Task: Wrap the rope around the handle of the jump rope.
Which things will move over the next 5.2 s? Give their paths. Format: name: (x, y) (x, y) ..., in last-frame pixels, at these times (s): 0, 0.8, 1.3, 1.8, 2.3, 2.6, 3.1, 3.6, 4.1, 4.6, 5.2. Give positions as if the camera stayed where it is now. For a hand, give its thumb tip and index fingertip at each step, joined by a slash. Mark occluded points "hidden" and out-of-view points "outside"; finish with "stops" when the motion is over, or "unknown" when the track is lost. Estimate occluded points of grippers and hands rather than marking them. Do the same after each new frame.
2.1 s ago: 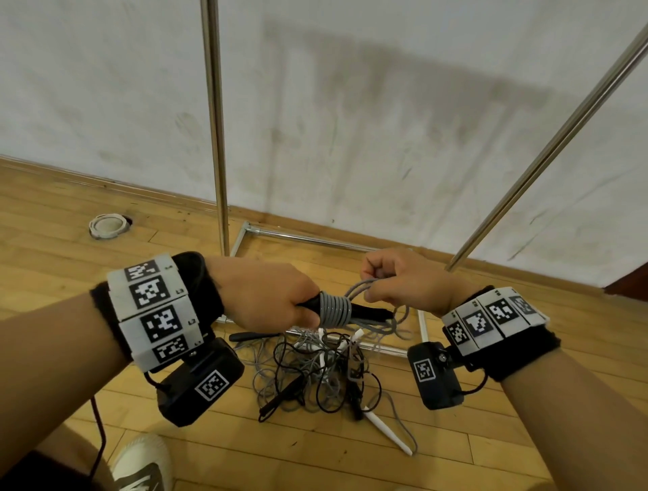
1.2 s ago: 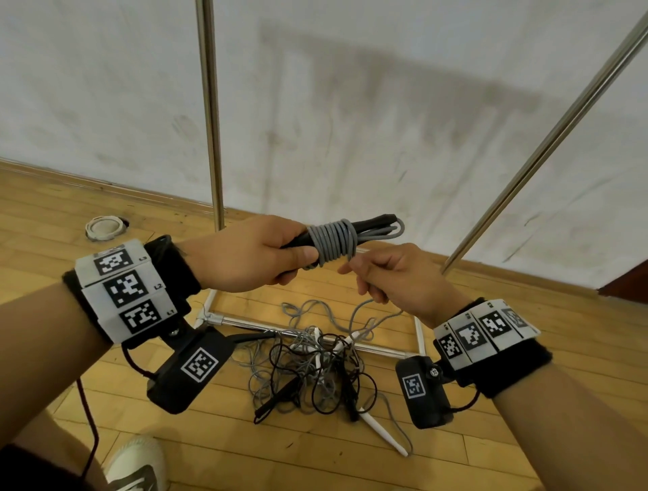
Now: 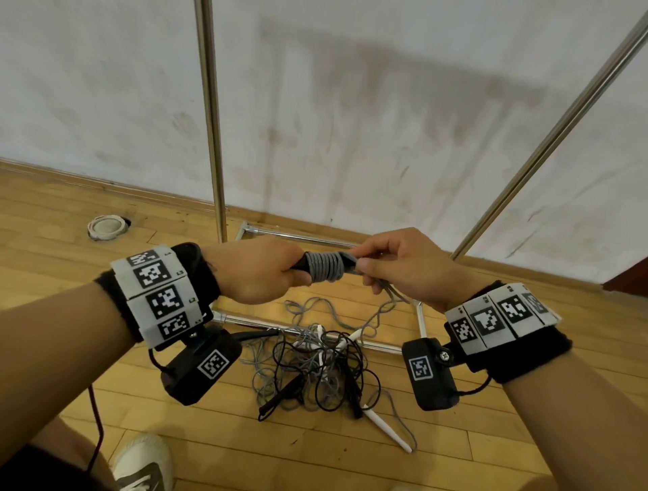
gray jump rope with black handles: (324, 266) (343, 220) (342, 286) (321, 284) (324, 212) (332, 216) (339, 281) (326, 274) (325, 221) (335, 261) (330, 290)
left hand: (311, 274)/(294, 282) (324, 234)/(311, 253) (316, 290)/(300, 301) (305, 291)/(286, 298) (307, 224)/(296, 240) (309, 231)/(300, 247) (313, 288)/(295, 299) (306, 282)/(288, 288) (302, 235)/(293, 249) (308, 270)/(294, 281) (311, 299)/(289, 302)
right hand: (359, 264)/(349, 259) (367, 237)/(361, 256) (360, 284)/(376, 295) (359, 249)/(366, 257) (361, 245)/(352, 235) (355, 243)/(345, 268) (362, 279)/(365, 288) (371, 240)/(375, 263) (363, 255)/(354, 246) (363, 270)/(357, 283) (354, 256)/(367, 266)

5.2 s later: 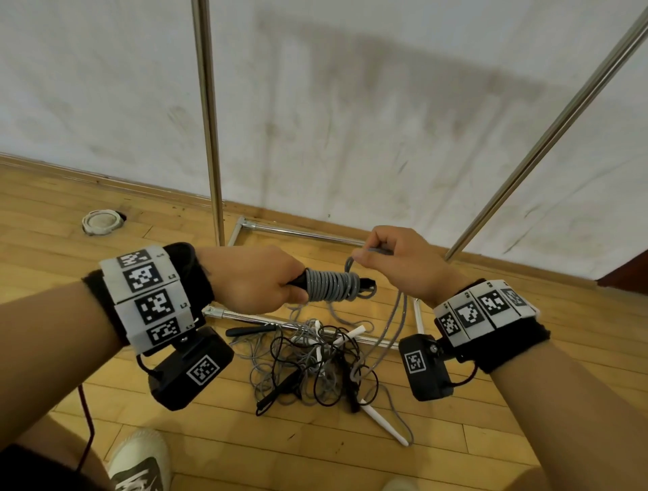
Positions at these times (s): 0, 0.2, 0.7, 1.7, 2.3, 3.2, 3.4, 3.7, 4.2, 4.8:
gray jump rope with black handles: (329, 285) (324, 253) (330, 218) (341, 300) (325, 234) (334, 243) (331, 255) (319, 255) (303, 259) (299, 262)
left hand: (309, 295)/(287, 297) (306, 265)/(288, 272) (309, 235)/(300, 249) (312, 306)/(294, 312) (311, 246)/(297, 258) (331, 232)/(302, 278) (331, 237)/(295, 295) (323, 243)/(338, 243) (339, 237)/(334, 244) (333, 228)/(324, 249)
right hand: (353, 252)/(366, 261) (368, 250)/(356, 246) (353, 233)/(344, 250) (353, 275)/(376, 282) (362, 245)/(349, 234) (358, 260)/(354, 225) (348, 270)/(347, 234) (328, 268)/(337, 237) (334, 275)/(345, 242) (349, 238)/(347, 232)

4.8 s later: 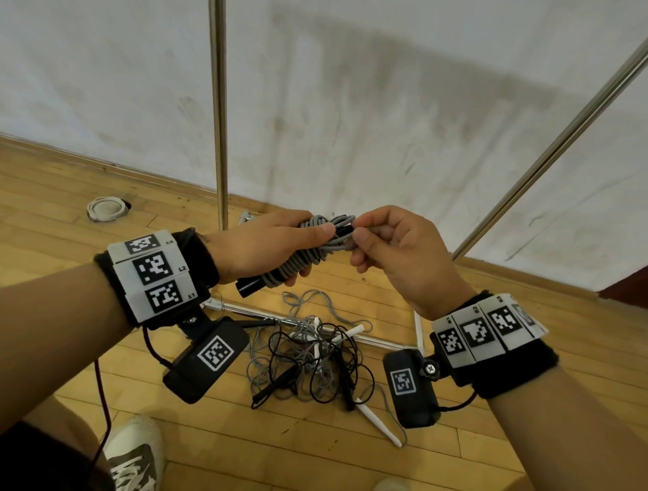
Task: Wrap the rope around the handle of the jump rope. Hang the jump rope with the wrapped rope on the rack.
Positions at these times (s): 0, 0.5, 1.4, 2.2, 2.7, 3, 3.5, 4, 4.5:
gray jump rope with black handles: (304, 255) (304, 258) (311, 247) (306, 260) (318, 248) (320, 245) (308, 269) (314, 269) (328, 260)
left hand: (340, 222)/(329, 244) (345, 232)/(337, 251) (332, 242)/(313, 256) (347, 238)/(338, 254) (347, 243)/(331, 253) (347, 257)/(325, 252) (339, 226)/(341, 243) (336, 246)/(340, 252) (336, 248)/(343, 244)
right hand: (355, 234)/(353, 228) (350, 233)/(355, 230) (343, 241)/(346, 221) (347, 250)/(353, 233) (350, 231)/(348, 237) (353, 227)/(350, 235) (356, 220)/(354, 223) (365, 219)/(362, 225) (375, 192)/(375, 197)

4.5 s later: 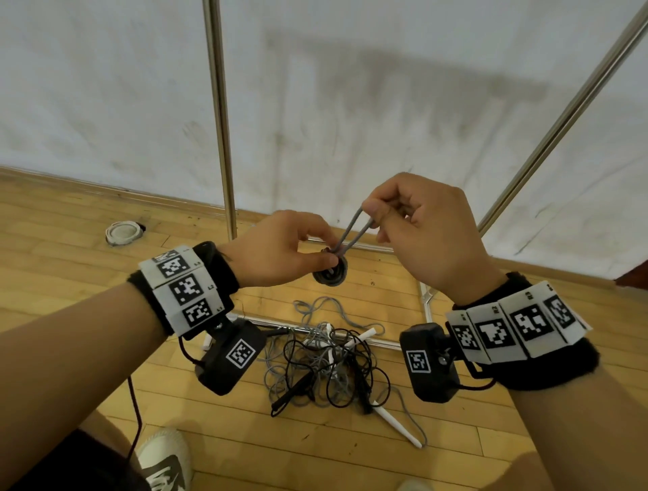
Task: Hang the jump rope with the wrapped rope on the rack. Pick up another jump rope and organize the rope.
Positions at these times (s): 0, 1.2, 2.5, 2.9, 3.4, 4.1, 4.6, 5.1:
gray jump rope with black handles: (330, 267) (338, 115) outside stops
gray jump rope with white handles: (363, 335) (363, 335) (363, 335) (363, 335) (353, 331) (354, 343) (363, 326) (361, 285)
left hand: (337, 255)/(344, 251) outside outside (315, 293)/(309, 294) (324, 322)/(322, 316) (314, 342)/(308, 340) (344, 319)/(343, 325) (354, 281)/(349, 284)
right hand: (368, 201)/(369, 206) outside outside (334, 278)/(337, 278) (350, 330)/(351, 321) (363, 343)/(361, 340) (376, 331)/(369, 321) (357, 293)/(359, 287)

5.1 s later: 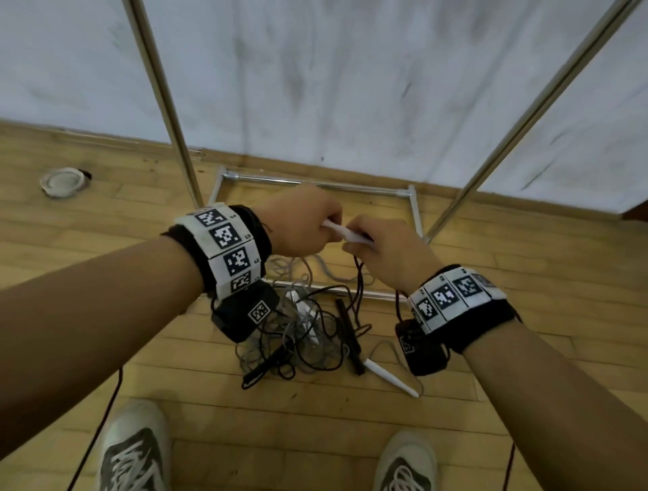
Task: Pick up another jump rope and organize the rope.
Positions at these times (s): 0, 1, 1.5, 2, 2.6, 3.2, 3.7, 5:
gray jump rope with white handles: (348, 234) (401, 10) (407, 75) (358, 79) (417, 108) (396, 67) (490, 13) (470, 71)
left hand: (339, 229)/(333, 233) (295, 238)/(301, 258) (281, 153)/(287, 180) (319, 191)/(314, 208) (287, 222)/(276, 251) (334, 157)/(321, 190) (290, 214)/(289, 240) (305, 212)/(305, 240)
right hand: (343, 244)/(346, 236) (396, 58)/(393, 72) (382, 140)/(394, 119) (345, 120)/(374, 150) (428, 139)/(412, 130) (368, 115)/(377, 143) (448, 52)/(441, 95) (440, 100)/(454, 139)

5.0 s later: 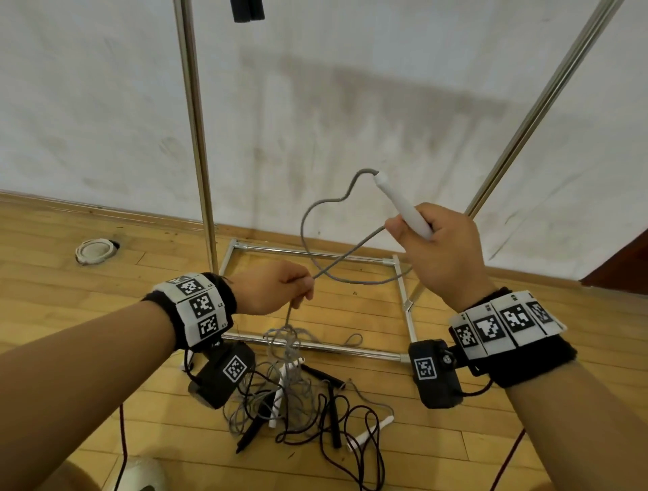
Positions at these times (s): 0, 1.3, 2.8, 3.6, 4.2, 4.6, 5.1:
gray jump rope with white handles: (403, 206) (395, 193) (396, 220) (334, 236) (395, 201) (340, 243) (365, 202)
left hand: (312, 278)/(311, 298) (303, 288)/(301, 307) (280, 278)/(281, 288) (315, 282)/(310, 290) (287, 279)/(287, 293) (319, 259)/(320, 274) (289, 275)/(287, 286)
right hand: (391, 217)/(402, 236) (383, 205)/(392, 228) (387, 236)/(391, 250) (328, 248)/(343, 265) (383, 220)/(382, 231) (331, 258)/(332, 262) (354, 211)/(362, 228)

